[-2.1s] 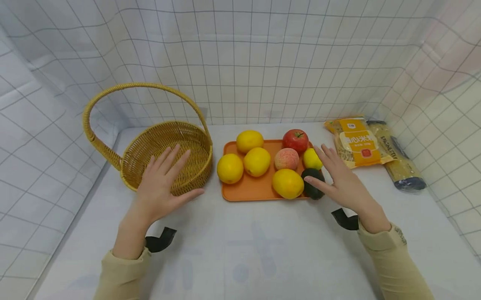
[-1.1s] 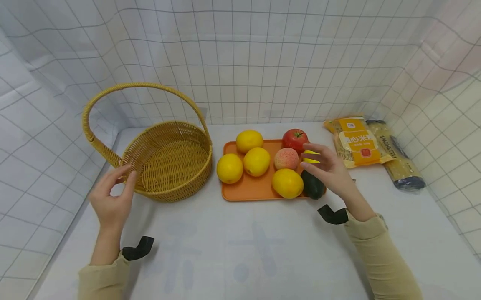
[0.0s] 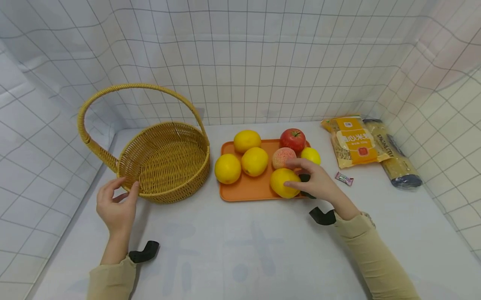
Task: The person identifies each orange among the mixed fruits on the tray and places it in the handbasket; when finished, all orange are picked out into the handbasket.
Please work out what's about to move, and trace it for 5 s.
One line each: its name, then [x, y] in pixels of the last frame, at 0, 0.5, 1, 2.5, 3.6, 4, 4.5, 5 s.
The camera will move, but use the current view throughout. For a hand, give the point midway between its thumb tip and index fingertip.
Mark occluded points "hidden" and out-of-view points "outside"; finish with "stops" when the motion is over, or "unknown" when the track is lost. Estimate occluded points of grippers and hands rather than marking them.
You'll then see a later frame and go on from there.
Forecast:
yellow-orange citrus fruit: [285, 183] [285, 183] [284, 182] [230, 154] [171, 174] stops
right hand: [278, 174] [275, 177] [273, 179] [223, 147] [156, 169] [162, 158] [205, 146] [214, 151]

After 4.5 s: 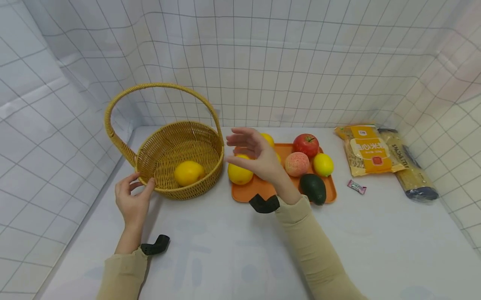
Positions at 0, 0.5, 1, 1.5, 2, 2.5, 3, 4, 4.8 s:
yellow-orange citrus fruit: [240, 170] [240, 170] [240, 170] [240, 170] [240, 172] [241, 171] [239, 170] [193, 146] [202, 150]
right hand: [223, 146] [230, 151] [230, 154] [226, 158] [226, 165] [229, 167] [227, 164] [183, 138] [215, 142]

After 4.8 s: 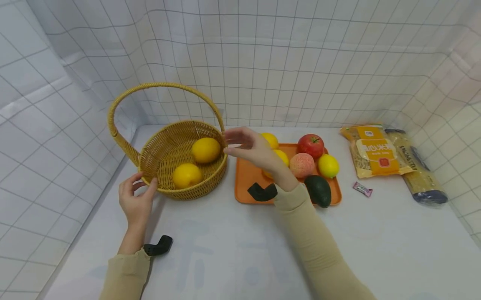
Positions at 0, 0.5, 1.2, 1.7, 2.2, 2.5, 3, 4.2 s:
yellow-orange citrus fruit: [278, 162] [278, 162] [278, 162] [278, 162] [273, 165] [272, 165] [268, 168] [175, 150]
right hand: [219, 143] [256, 141] [268, 142] [265, 147] [258, 155] [257, 157] [252, 160] [163, 144]

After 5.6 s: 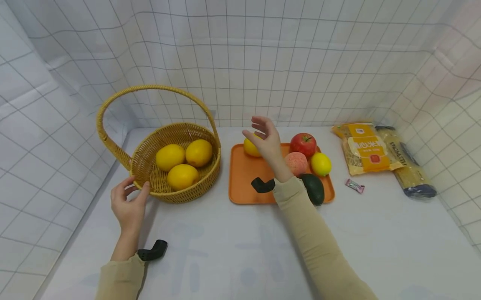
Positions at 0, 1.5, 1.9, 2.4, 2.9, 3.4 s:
yellow-orange citrus fruit: [254, 146] [256, 145] [247, 139] [196, 134] [174, 152] [174, 153]
right hand: [242, 126] [244, 141] [236, 135] [185, 132] [161, 148] [165, 151]

